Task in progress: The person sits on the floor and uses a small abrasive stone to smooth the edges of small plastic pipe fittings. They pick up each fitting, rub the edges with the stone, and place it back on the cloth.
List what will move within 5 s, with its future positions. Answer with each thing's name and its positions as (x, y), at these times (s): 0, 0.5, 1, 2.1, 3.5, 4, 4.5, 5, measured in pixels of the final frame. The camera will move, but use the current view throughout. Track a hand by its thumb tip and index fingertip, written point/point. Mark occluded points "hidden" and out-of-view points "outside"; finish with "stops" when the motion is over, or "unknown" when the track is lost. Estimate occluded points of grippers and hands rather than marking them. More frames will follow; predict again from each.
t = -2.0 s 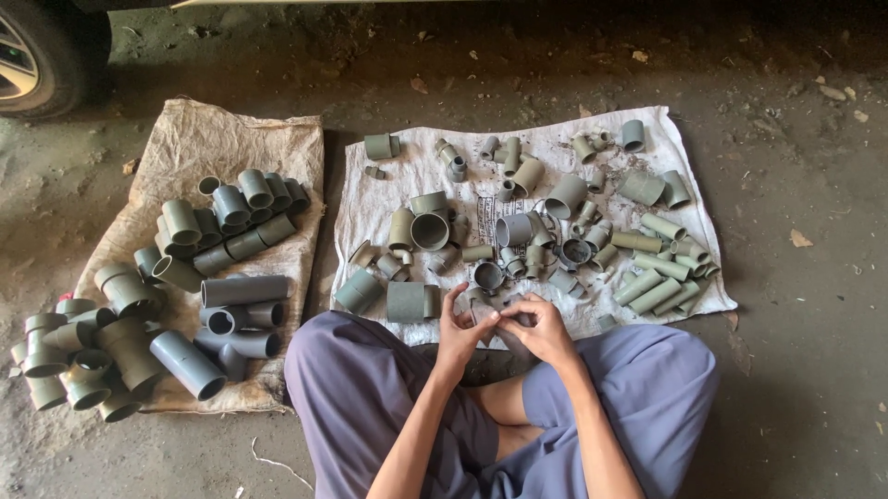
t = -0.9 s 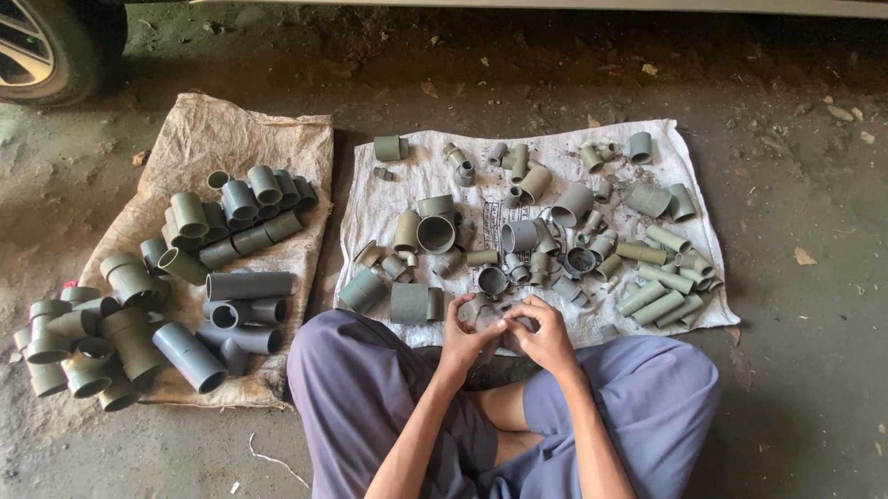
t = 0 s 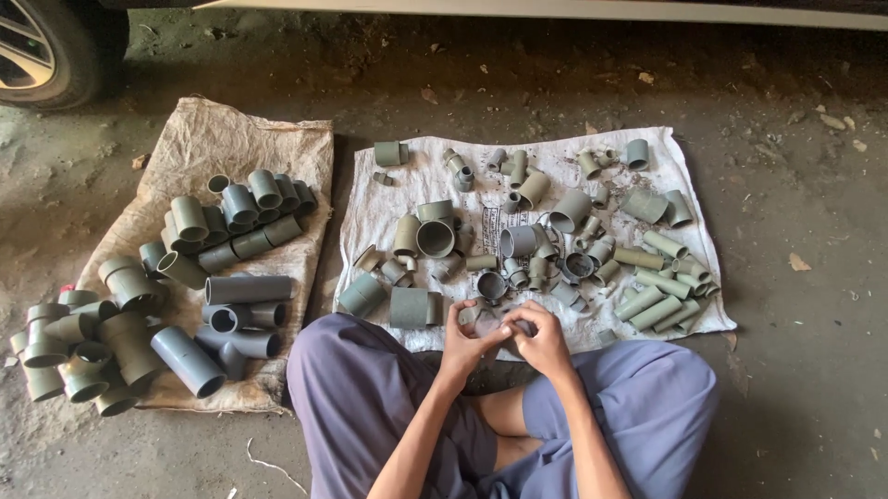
brownish-gray abrasive sheet: (516, 330) (512, 335) (509, 327) (511, 341) (502, 343) (501, 347) (502, 350) (494, 348)
left hand: (510, 332)/(476, 303) (497, 320)/(483, 306) (490, 325)/(486, 302) (499, 327)/(512, 299) (484, 313)/(485, 302) (496, 319)/(488, 297) (507, 325)/(501, 317) (499, 324)/(491, 312)
right hand: (504, 327)/(503, 326) (513, 316)/(514, 316) (522, 308)/(523, 305) (523, 325)/(509, 299) (518, 312)/(517, 331) (504, 323)/(501, 315) (518, 326)/(512, 315) (505, 333)/(503, 326)

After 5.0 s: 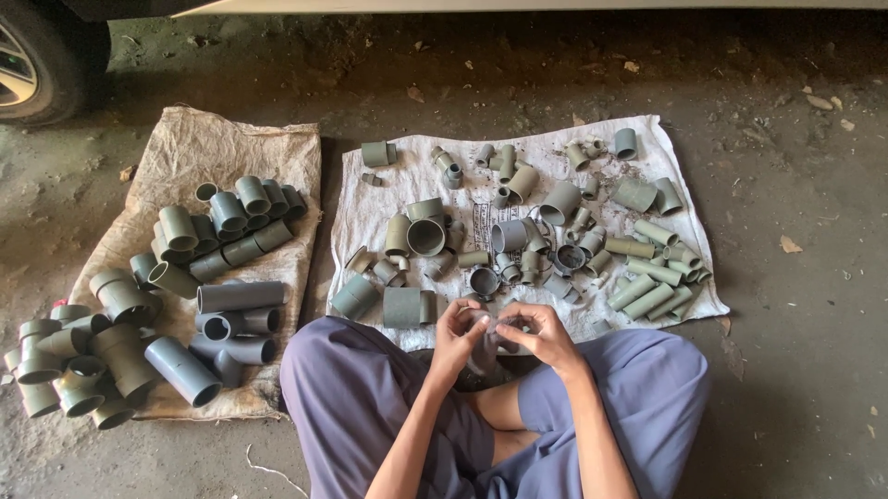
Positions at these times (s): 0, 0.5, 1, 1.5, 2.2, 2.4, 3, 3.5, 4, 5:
brownish-gray abrasive sheet: (486, 344) (501, 315) (526, 230) hidden hidden hidden (498, 341) (496, 337) (487, 344) (481, 349)
olive-green plastic tee fitting: (505, 162) (505, 162) (505, 162) (492, 146) (474, 171) (462, 254) (469, 306) stops
left hand: (491, 319)/(482, 308) (469, 304)/(463, 304) (478, 297)/(473, 294) (482, 290)/(473, 287) (483, 294)/(471, 291) (465, 300)/(454, 281) (457, 304)/(445, 302) (457, 305)/(459, 297) stops
right hand: (496, 328)/(493, 322) (513, 300)/(518, 293) (527, 178)/(523, 172) (479, 154)/(500, 143) (468, 173)/(485, 157) (467, 264)/(475, 243) (506, 320)/(522, 300) (491, 304)/(496, 293) (479, 312)/(473, 305) (482, 305)/(481, 300)

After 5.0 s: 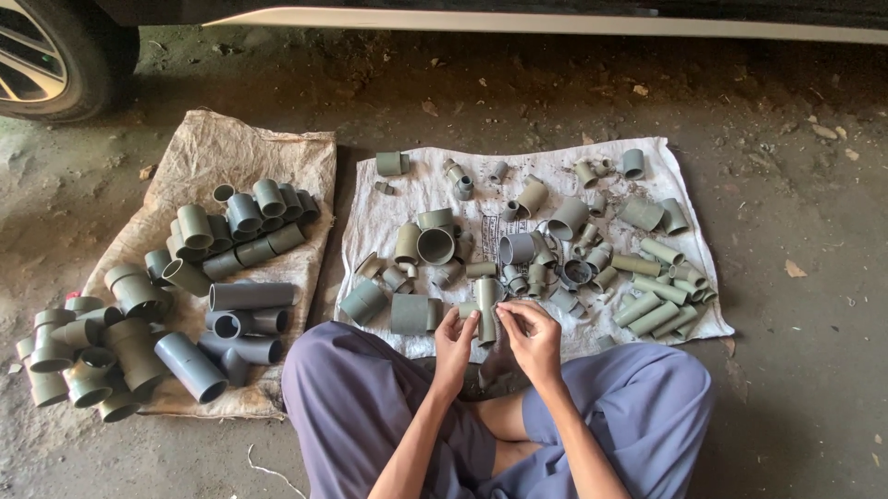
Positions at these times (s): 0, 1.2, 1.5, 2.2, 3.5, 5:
brownish-gray abrasive sheet: (498, 353) (483, 348) (480, 350) (493, 355) (528, 441) (530, 385)
olive-green plastic tee fitting: (483, 309) (466, 303) (465, 304) (483, 316) (506, 377) (501, 342)
left hand: (475, 315)/(473, 306) (461, 311)/(459, 300) (462, 312)/(458, 302) (480, 318)/(474, 305) (487, 373)/(488, 346) (497, 349)/(497, 305)
right hand: (500, 310)/(500, 304) (487, 321)/(478, 315) (482, 322)/(476, 317) (493, 309)/(488, 312) (538, 389)/(535, 377) (530, 304)/(520, 303)

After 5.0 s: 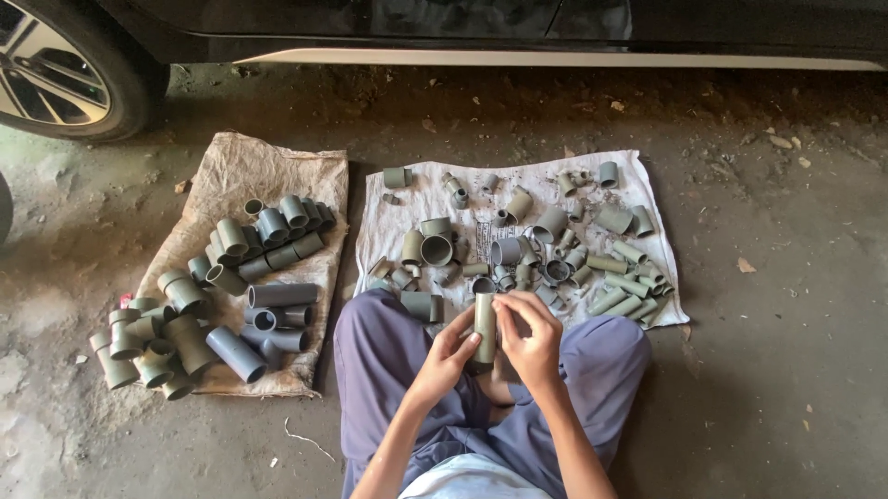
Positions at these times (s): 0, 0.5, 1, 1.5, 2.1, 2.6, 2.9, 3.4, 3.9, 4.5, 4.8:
brownish-gray abrasive sheet: (499, 353) (486, 348) (499, 334) (494, 340) (491, 347) (488, 351) (500, 327) (502, 328) (496, 343) (482, 353) hidden
olive-green plastic tee fitting: (483, 327) (478, 311) (472, 316) (474, 315) (467, 308) (467, 317) (463, 315) (461, 314) (481, 327) (472, 316) (471, 314)
left hand: (481, 332)/(482, 301) (476, 328)/(469, 295) (477, 326)/(472, 295) (482, 330)/(471, 300) (471, 316)/(455, 287) (459, 319)/(455, 299) (453, 316)/(453, 297) (452, 316)/(459, 290) (474, 323)/(476, 294) (461, 325)/(457, 287) (460, 329)/(466, 299)
right hand: (500, 301)/(493, 301) (482, 309)/(476, 313) (508, 308)/(506, 306) (493, 310)/(493, 307) (500, 312)/(496, 308) (487, 317)/(482, 317) (513, 298)/(502, 299) (517, 295)/(513, 293) (495, 317)/(492, 310) (483, 322)/(479, 316) (477, 332)/(473, 326)

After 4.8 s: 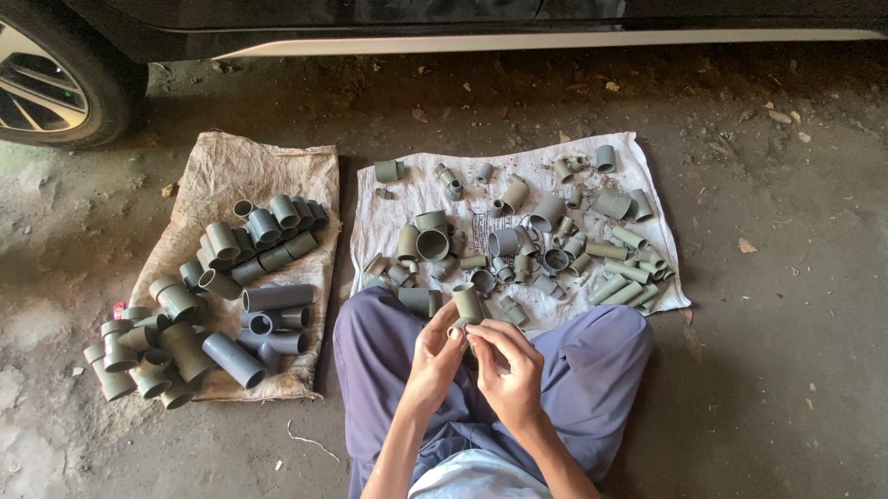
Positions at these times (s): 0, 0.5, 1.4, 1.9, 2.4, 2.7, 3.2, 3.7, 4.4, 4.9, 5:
brownish-gray abrasive sheet: hidden hidden hidden (495, 365) (506, 326) (498, 363) (495, 368) (486, 372) (483, 363) stops
olive-green plastic tee fitting: (469, 315) (462, 317) (474, 325) (472, 336) (477, 335) (475, 326) (451, 306) (451, 310) (453, 314) (464, 312) (465, 314)
left hand: (458, 332)/(463, 299) (451, 328)/(460, 298) (479, 332)/(471, 297) (458, 337)/(483, 307) (447, 337)/(486, 309) (449, 327)/(471, 305) (441, 313)/(434, 288) (445, 317)/(426, 287) (447, 320)/(426, 278) (425, 305)/(456, 294) (439, 312)/(456, 299)
right hand: (475, 336)/(471, 330) (469, 334)/(463, 330) (489, 305)/(477, 300) (486, 311)/(479, 306) (510, 291)/(506, 288) (489, 304)/(480, 306) (484, 320)/(476, 321) (488, 320)/(485, 305) (483, 310)/(475, 311) (485, 325)/(480, 320) (485, 325)/(482, 320)

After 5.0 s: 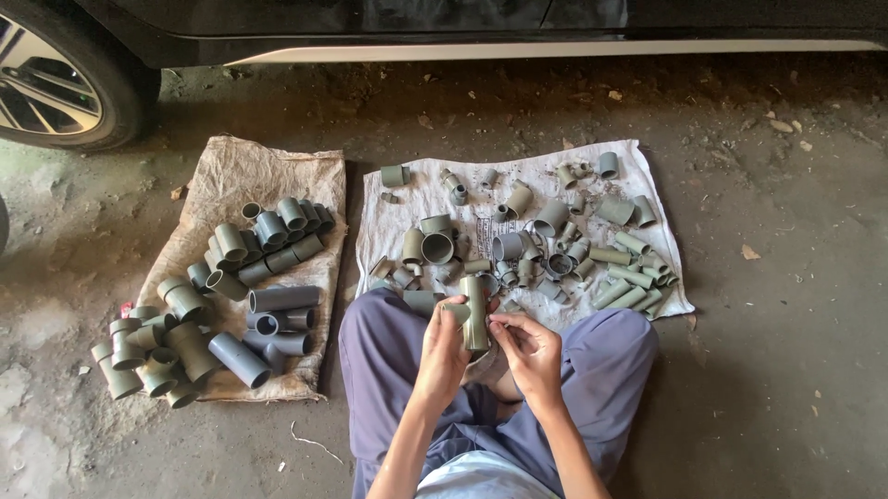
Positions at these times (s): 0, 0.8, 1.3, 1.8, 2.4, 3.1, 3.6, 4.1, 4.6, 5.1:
brownish-gray abrasive sheet: (487, 362) (482, 364) (479, 366) (491, 337) (497, 346) (496, 349) (501, 351) (511, 349) (480, 360) (489, 366)
left hand: (446, 311)/(463, 299) (452, 305)/(480, 313) (452, 312)/(471, 316) (446, 316)/(451, 303) (456, 321)/(451, 308) (457, 322)/(444, 308) (468, 333)/(463, 314) (452, 335)/(459, 317) (469, 333)/(461, 313) (456, 331)/(452, 349)
right hand: (492, 324)/(489, 319) (480, 339)/(474, 333) (484, 335)/(478, 329) (497, 315)/(489, 312) (489, 311)/(485, 310) (496, 321)/(500, 305) (502, 306)/(497, 307) (511, 297)/(510, 296) (492, 323)/(490, 315) (502, 323)/(500, 313)

